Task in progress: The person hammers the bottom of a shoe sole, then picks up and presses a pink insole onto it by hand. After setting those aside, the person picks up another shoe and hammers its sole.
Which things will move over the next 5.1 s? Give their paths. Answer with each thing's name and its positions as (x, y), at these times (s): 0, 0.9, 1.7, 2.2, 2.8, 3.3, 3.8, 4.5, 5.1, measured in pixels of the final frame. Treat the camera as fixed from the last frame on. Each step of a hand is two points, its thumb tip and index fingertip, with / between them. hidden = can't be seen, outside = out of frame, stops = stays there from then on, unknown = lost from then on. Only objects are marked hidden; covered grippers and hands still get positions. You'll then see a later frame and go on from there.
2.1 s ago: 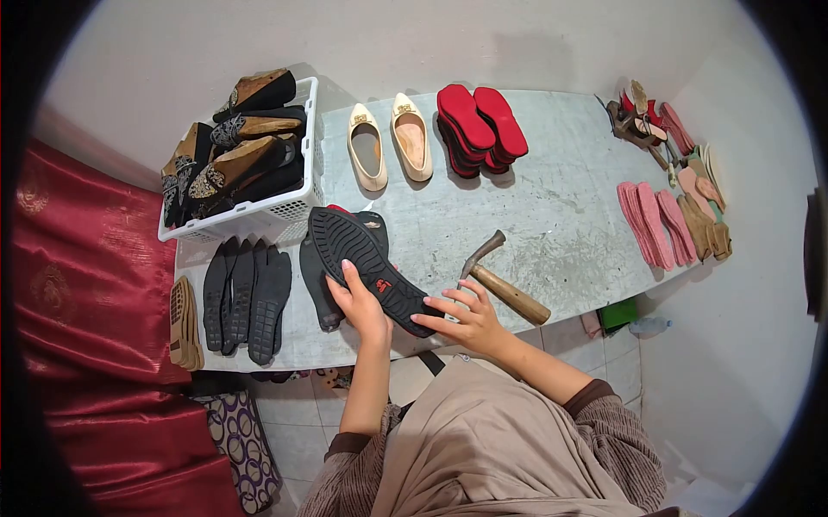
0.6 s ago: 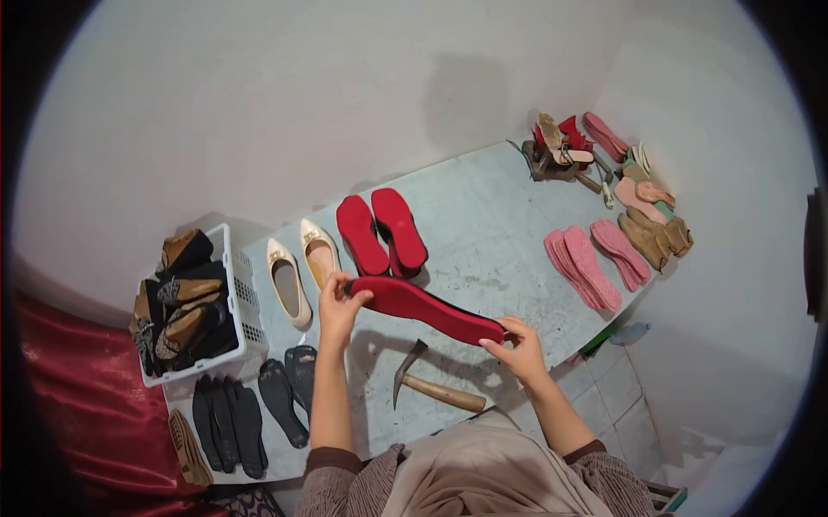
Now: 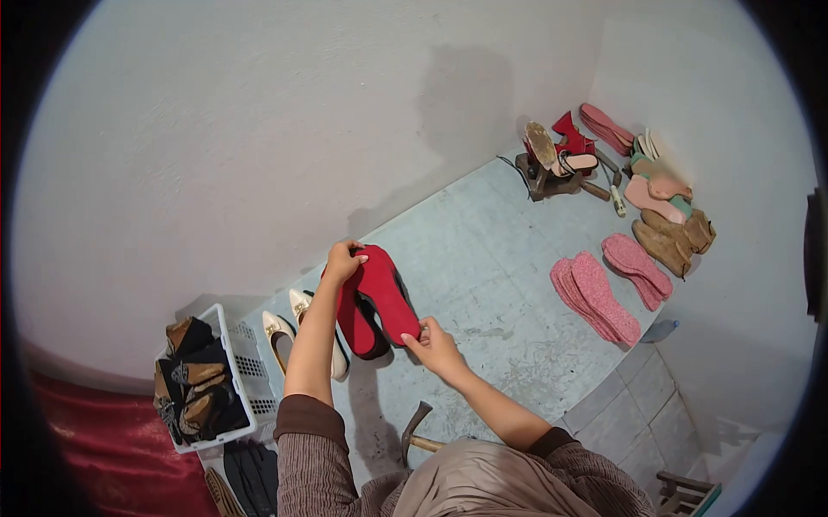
pink insole with tan underside: (604, 297) (604, 297) (604, 297) (597, 293) (598, 281) (491, 321) (352, 445) stops
black ribbed sole with red logo: (268, 478) (268, 478) (268, 478) (268, 478) (268, 478) (268, 478) (268, 478) (277, 477) (299, 478)
left hand: (367, 259)/(361, 248) (371, 256)/(364, 241) (452, 447)/(453, 443) (533, 440)/(530, 434) (484, 477)/(479, 473) (369, 504)/(364, 499) (290, 498)/(272, 489) (292, 499)/(264, 490) (288, 493)/(308, 481)
right hand: (404, 336)/(419, 327) (404, 326)/(421, 311) (566, 411)/(579, 392) (608, 333)/(621, 305) (612, 320)/(624, 292) (497, 384)/(493, 366) (361, 471)/(355, 456) stops

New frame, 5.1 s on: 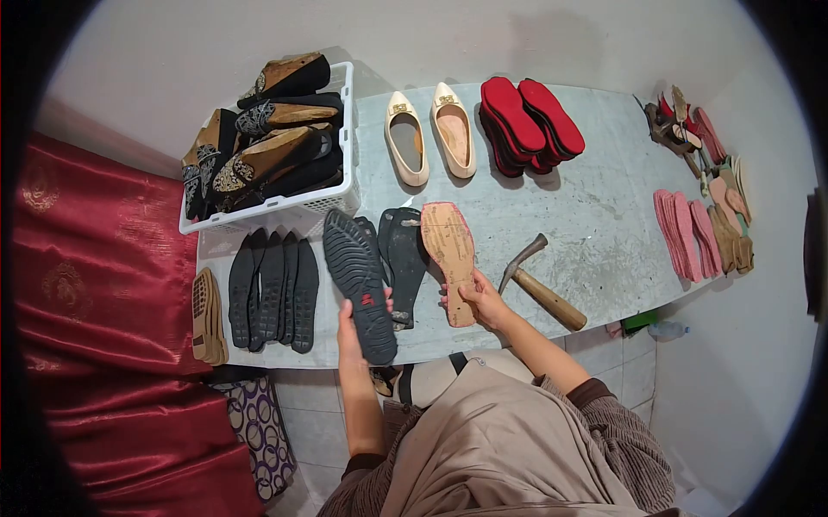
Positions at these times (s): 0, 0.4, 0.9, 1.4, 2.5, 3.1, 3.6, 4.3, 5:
pink insole with tan underside: (452, 258) (466, 253) (476, 252) (480, 246) (418, 218) (385, 235) (387, 239) hidden hidden
black ribbed sole with red logo: (360, 284) (437, 261) (448, 260) (457, 262) (450, 261) (431, 270) (434, 271) (447, 275) (446, 273)
hammer with wooden handle: (537, 288) (537, 288) (537, 288) (537, 288) (537, 288) (530, 280) (532, 262) (531, 257) (521, 267)
left hand: (343, 298)/(377, 288) (426, 273)/(433, 257) (436, 277)/(431, 260) (447, 279)/(441, 261) (443, 238)/(448, 228) (406, 248)/(414, 240) (415, 251)/(396, 232) (431, 260)/(424, 246) (431, 257)/(424, 241)
right hand: (459, 286)/(453, 268) (465, 281)/(462, 262) (470, 280)/(467, 260) (480, 270)/(464, 261) (461, 309)/(455, 286) (519, 286)/(528, 272) (537, 284)/(550, 284) (492, 297)/(495, 284) (486, 293)/(489, 276)

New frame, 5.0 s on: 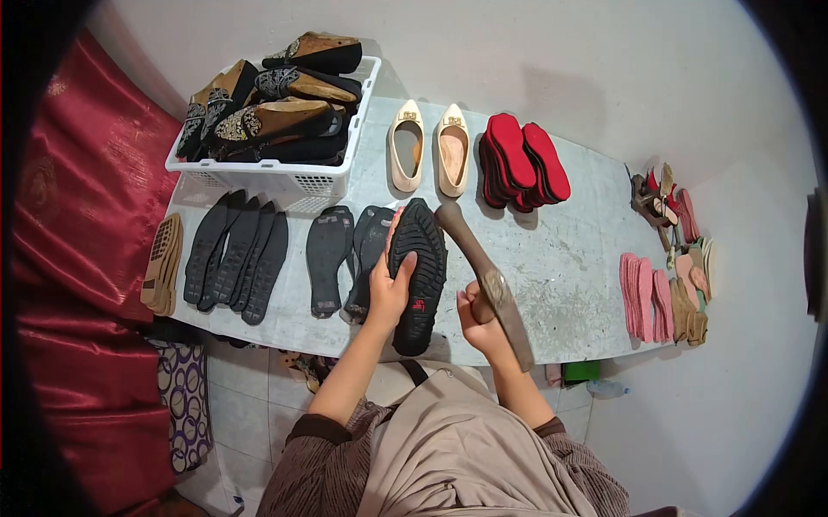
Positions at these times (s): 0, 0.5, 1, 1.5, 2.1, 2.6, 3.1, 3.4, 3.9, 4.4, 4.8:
black ribbed sole with red logo: (419, 275) (423, 281) (423, 275) (425, 277) (413, 273) (402, 272) (399, 275) (397, 273) (402, 275) (411, 267) (410, 265)
hammer with wooden handle: (489, 287) (475, 268) (450, 280) (491, 280) (460, 282) (457, 298) (462, 300) (465, 303) (448, 299) (458, 291) (461, 289)
left hand: (411, 255)/(406, 240) (415, 256)/(413, 242) (413, 252)/(410, 242) (417, 259)/(414, 245) (401, 249)/(399, 237) (393, 248)/(388, 233) (384, 247)/(381, 235) (387, 245)/(380, 236) (391, 251)/(385, 235) (397, 253)/(424, 258) (413, 257)/(407, 238)
right hand: (457, 299)/(463, 284) (465, 296)/(468, 285) (441, 302)/(446, 293) (456, 288)/(465, 285) (450, 302)/(448, 286) (448, 317)/(445, 308) (455, 324)/(456, 309) (462, 328)/(460, 313) (449, 327)/(448, 303) (456, 322)/(454, 301) (459, 320)/(457, 303)

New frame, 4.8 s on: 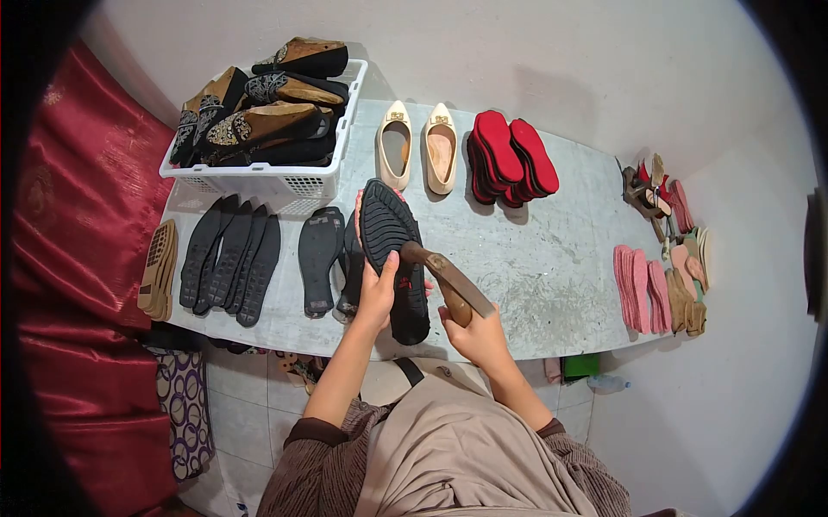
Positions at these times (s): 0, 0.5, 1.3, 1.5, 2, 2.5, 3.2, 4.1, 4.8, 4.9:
black ribbed sole with red logo: (397, 260) (376, 254) (362, 251) (360, 253) (348, 253) (360, 250) (383, 259) (413, 267) stops
hammer with wooden handle: (449, 282) (441, 307) (442, 330) (442, 328) (446, 344) (429, 331) (434, 315) (445, 298) (463, 257) (451, 247)
left hand: (400, 251)/(395, 234) (370, 246)/(364, 231) (353, 237)/(360, 230) (350, 236)/(358, 229) (337, 237)/(348, 230) (353, 240)/(361, 233) (369, 246)/(392, 243) (379, 249)/(407, 257) (378, 253)/(430, 271) (380, 252)/(432, 271)
right hand: (448, 312)/(445, 295) (444, 332)/(443, 316) (459, 352)/(455, 339) (451, 356)/(447, 337) (460, 371)/(448, 354) (451, 353)/(442, 338) (445, 339)/(441, 322) (453, 318)/(454, 304) (451, 283)/(450, 273) (455, 275)/(454, 265)

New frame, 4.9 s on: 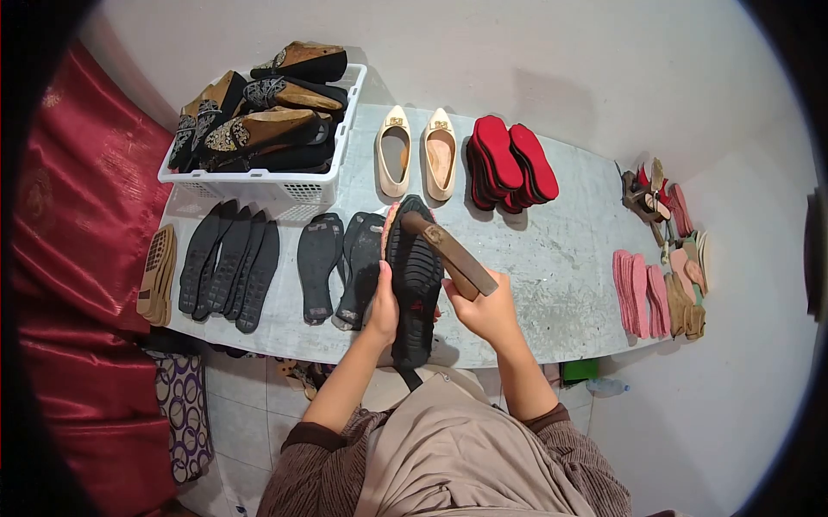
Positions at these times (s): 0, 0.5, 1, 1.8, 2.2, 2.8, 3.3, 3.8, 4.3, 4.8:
pink insole with tan underside: (386, 237) (377, 237) (369, 233) (381, 237) (370, 231) (353, 231) (313, 235) (327, 235) (373, 235) (383, 239)
black ribbed sole with red logo: (415, 279) (406, 277) (398, 276) (405, 284) (400, 273) (386, 268) (360, 265) (370, 270) (403, 278) (411, 281)
hammer with wooden handle: (450, 257) (446, 278) (437, 313) (451, 269) (439, 313) (427, 341) (429, 357) (444, 356) (437, 313) (443, 277)
left hand: (379, 261)/(431, 280) (373, 260)/(419, 274) (363, 258)/(400, 261) (373, 259)/(422, 282) (361, 256)/(393, 252) (348, 255)/(400, 268) (318, 256)/(375, 260) (331, 259)/(388, 270) (362, 258)/(389, 256) (412, 270)/(417, 267)
right hand: (455, 285)/(453, 275) (438, 301)/(437, 285) (434, 330)/(434, 323) (448, 291)/(448, 279) (431, 331)/(433, 322) (437, 359)/(438, 350) (441, 373)/(442, 361) (448, 376)/(447, 362) (447, 327)/(442, 321) (452, 300)/(449, 292)

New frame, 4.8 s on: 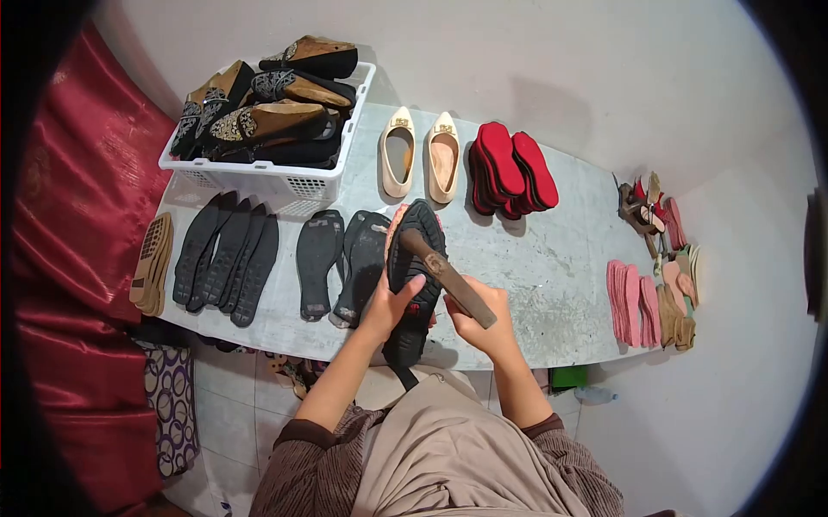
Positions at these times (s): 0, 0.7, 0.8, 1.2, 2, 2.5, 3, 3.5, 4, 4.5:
pink insole with tan underside: (389, 238) (390, 236) (390, 236) (390, 235) (338, 223) (335, 227) (315, 227) (316, 229) (350, 231) (385, 243)
black ribbed sole with red logo: (415, 280) (416, 284) (416, 287) (413, 283) (378, 264) (376, 268) (363, 260) (367, 266) (393, 269) (416, 279)
hammer with wooden handle: (448, 278) (469, 266) (471, 267) (454, 273) (444, 331) (442, 347) (429, 352) (450, 349) (449, 308) (457, 284)
left hand: (417, 269)/(421, 267) (419, 277)/(425, 283) (416, 272)/(419, 270) (413, 267)/(415, 262) (362, 252)/(372, 250) (367, 251)/(380, 254) (346, 243)/(369, 247) (353, 250)/(373, 253) (376, 257)/(391, 250) (408, 275)/(414, 261)
right hand: (455, 301)/(453, 293) (457, 284)/(456, 270) (451, 279)/(453, 264) (457, 298)/(457, 290) (441, 346)/(442, 341) (447, 362)/(445, 353) (451, 366)/(446, 356) (456, 367)/(452, 358) (451, 328)/(452, 321) (444, 306)/(451, 297)

